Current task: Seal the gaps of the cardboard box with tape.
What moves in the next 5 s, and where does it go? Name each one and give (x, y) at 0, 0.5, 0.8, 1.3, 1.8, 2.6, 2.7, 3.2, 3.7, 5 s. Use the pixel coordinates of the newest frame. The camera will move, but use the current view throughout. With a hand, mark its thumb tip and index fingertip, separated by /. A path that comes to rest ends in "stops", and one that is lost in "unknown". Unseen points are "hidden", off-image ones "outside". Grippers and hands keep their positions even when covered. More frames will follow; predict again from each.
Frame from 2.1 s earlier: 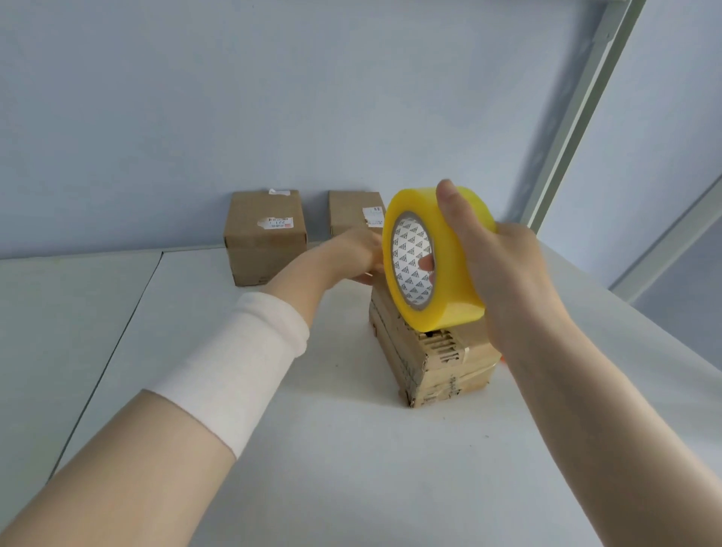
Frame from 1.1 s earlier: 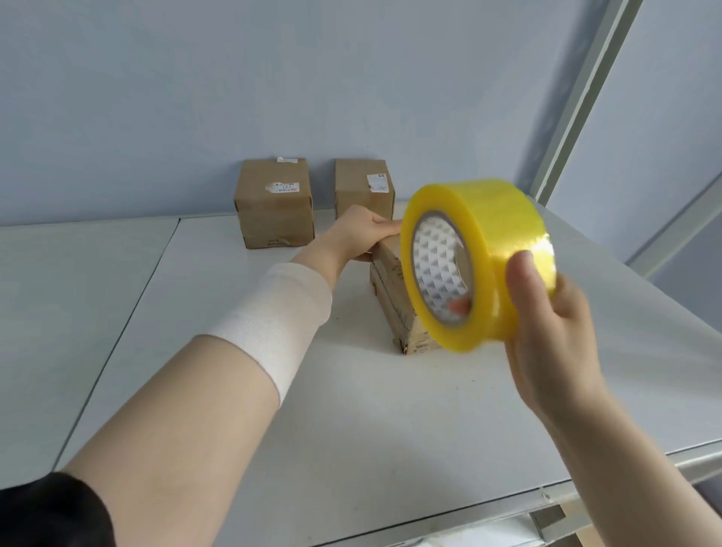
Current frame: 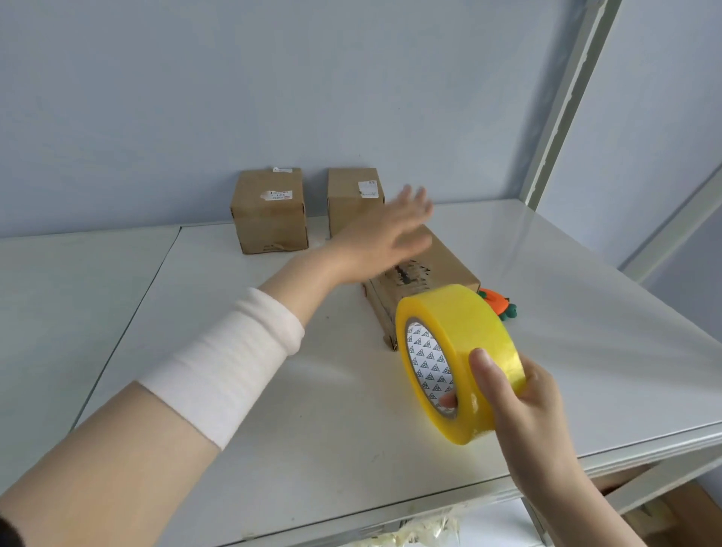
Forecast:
yellow tape roll: (459, 362) (469, 359) (477, 314) (389, 148) (384, 139) (386, 141) (384, 140) (431, 172) (441, 157) (381, 192)
cardboard box with black print: (420, 284) (427, 283) (415, 268) (390, 226) (382, 225) (379, 219) (380, 220) (385, 224) (391, 232) (378, 253)
left hand: (423, 237)/(428, 205) (418, 266)/(434, 229) (410, 286)/(431, 246) (349, 182)/(378, 187) (342, 175)/(369, 168) (385, 185)/(353, 173) (405, 218)/(363, 171) (403, 230)/(361, 185) (401, 227)/(376, 178) (334, 218)/(347, 225)
right hand: (471, 363)/(436, 370) (503, 364)/(455, 344) (508, 281)/(458, 297) (382, 89)/(363, 144) (397, 129)/(373, 162) (376, 176)/(382, 161) (387, 172)/(381, 157) (468, 139)/(429, 178) (481, 116)/(442, 158) (368, 204)/(367, 211)

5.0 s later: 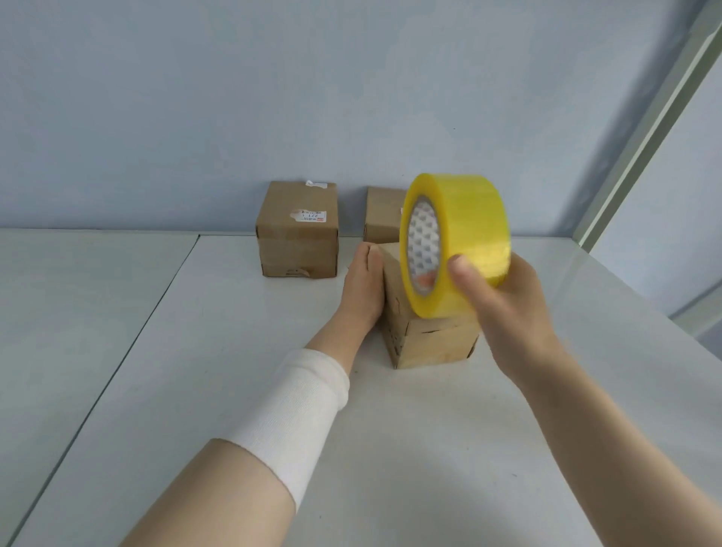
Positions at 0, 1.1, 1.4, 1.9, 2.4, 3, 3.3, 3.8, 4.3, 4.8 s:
yellow tape roll: (453, 245) (575, 281) (454, 173) (507, 237) (513, 407) (527, 309) (438, 233) (454, 262) (515, 394) (494, 405)
cardboard box with black print: (429, 307) (422, 293) (430, 304) (429, 305) (437, 293) (425, 304) (425, 312) (424, 319) (412, 303) (411, 305)
left hand: (372, 248)/(386, 258) (443, 279)/(440, 257) (398, 225)/(417, 243) (401, 238)/(410, 251) (398, 241)/(409, 254) (407, 231)/(415, 233) (373, 234)/(390, 249) (373, 254)/(383, 260) (371, 252)/(384, 259) (431, 256)/(430, 223)
right hand: (436, 259)/(430, 264) (628, 207)/(543, 248) (450, 143)/(428, 168) (574, 220)/(486, 252) (571, 444)/(484, 429) (572, 244)/(520, 294) (443, 137)/(425, 205) (483, 228)/(433, 259) (591, 400)/(492, 380) (491, 401)/(473, 405)

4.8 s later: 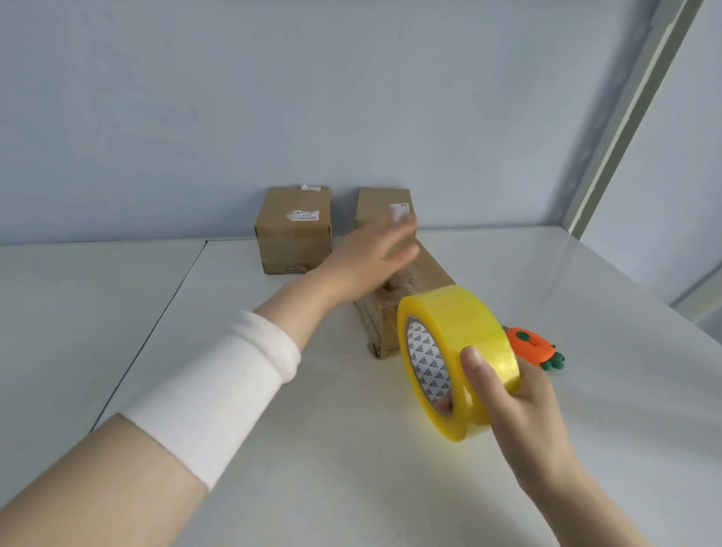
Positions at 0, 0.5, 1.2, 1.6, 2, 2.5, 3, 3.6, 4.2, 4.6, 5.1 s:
yellow tape roll: (457, 361) (450, 354) (457, 364) (416, 352) (419, 358) (431, 357) (434, 358) (429, 360) (422, 367) (422, 370) (423, 387)
cardboard box with black print: (402, 293) (406, 279) (407, 275) (412, 273) stops
orange carrot-shaped cutter: (532, 347) (532, 347) (532, 347) (523, 342) (516, 338) (430, 268) (421, 276) (439, 277) (423, 283) (446, 262) (429, 268)
left hand: (411, 243)/(411, 214) (428, 260)/(422, 227) (440, 248)/(435, 229) (418, 283)/(416, 304) (411, 302)/(411, 308) (407, 303)/(410, 309) (404, 300)/(409, 310) (407, 302)/(413, 309) (403, 304)/(412, 308) (409, 301)/(415, 308) (428, 303)/(432, 314)
right hand: (450, 355)/(442, 365) (436, 324)/(429, 353) (466, 325)/(431, 356) (499, 308)/(479, 330) (512, 329)/(512, 324) (426, 281)/(411, 266) (418, 290)/(401, 276) (441, 294)/(427, 283) (426, 294)/(414, 285) (455, 276)/(449, 263) (436, 269)/(433, 249)

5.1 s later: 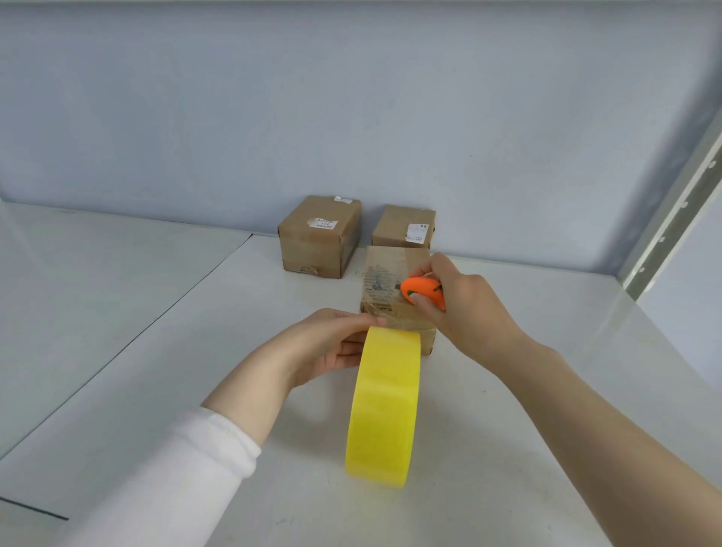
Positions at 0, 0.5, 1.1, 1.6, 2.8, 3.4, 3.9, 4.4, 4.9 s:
yellow tape roll: (384, 405) (376, 425) (245, 340) (205, 328) (231, 272) stops
cardboard box with black print: (398, 297) (398, 297) (398, 297) (398, 297) (398, 297) (413, 317) (407, 322) (422, 317) (425, 311)
orange carrot-shaped cutter: (424, 292) (423, 306) (287, 251) (249, 247) (275, 268) stops
left hand: (390, 322)/(394, 334) (379, 322)/(380, 330) (233, 259)/(231, 266) (198, 260)/(189, 256) (343, 272)/(344, 227) (414, 321)/(414, 296) (412, 294)/(413, 262) (424, 277)/(427, 249) (400, 322)/(380, 254)
right hand: (406, 291)/(409, 272) (406, 295)/(402, 277) (236, 237)/(239, 224) (187, 250)/(180, 217) (391, 297)/(396, 278) (477, 303)/(444, 292) (413, 308)/(417, 266) (430, 279)/(427, 251) (449, 331)/(465, 274)

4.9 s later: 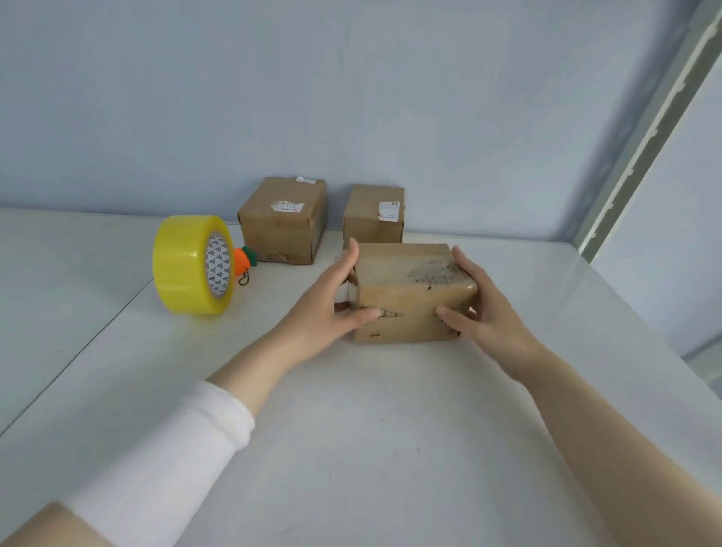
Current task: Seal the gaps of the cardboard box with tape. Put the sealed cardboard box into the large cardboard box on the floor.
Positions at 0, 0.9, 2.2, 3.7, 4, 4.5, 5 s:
cardboard box with black print: (411, 292) (406, 321) (404, 336) (402, 326) (461, 396) hidden hidden
left hand: (387, 306)/(358, 235) (377, 232)/(371, 190) (334, 279)/(376, 289) (422, 268)/(424, 260) (454, 432)/(481, 297) unknown
right hand: (435, 310)/(447, 251) (448, 244)/(450, 211) (467, 287)/(430, 288) (397, 339)/(412, 252) (470, 444)/(494, 309) unknown

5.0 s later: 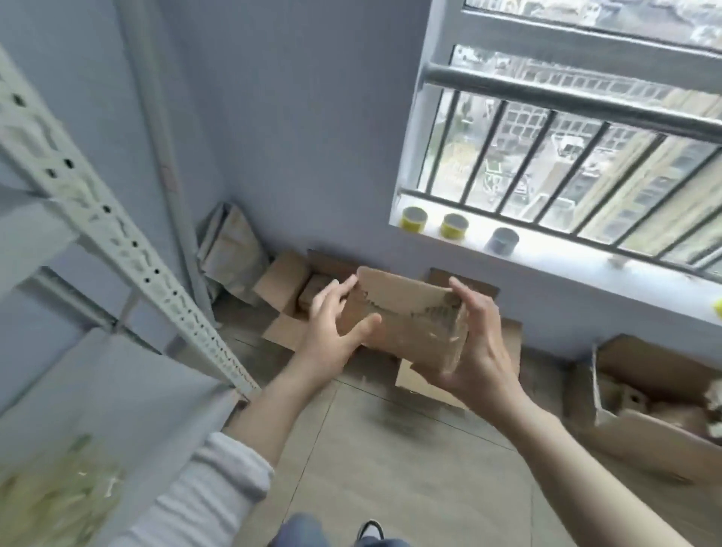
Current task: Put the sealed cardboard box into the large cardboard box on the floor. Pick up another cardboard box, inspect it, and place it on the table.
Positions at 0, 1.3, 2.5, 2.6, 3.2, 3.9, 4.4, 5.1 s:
cardboard box with black print: (404, 320) (484, 297) (435, 322) (435, 322) (435, 322) hidden hidden hidden
left hand: (385, 318)/(361, 273) (473, 295)/(461, 301) (427, 317)/(418, 319) (427, 314)/(420, 318) (406, 318)/(405, 319) outside/(30, 526) unknown
right hand: (410, 362)/(448, 277) (487, 304)/(491, 313) (446, 317)/(456, 329) (450, 312)/(457, 323) (439, 295)/(434, 305) (78, 466)/(72, 475) outside outside

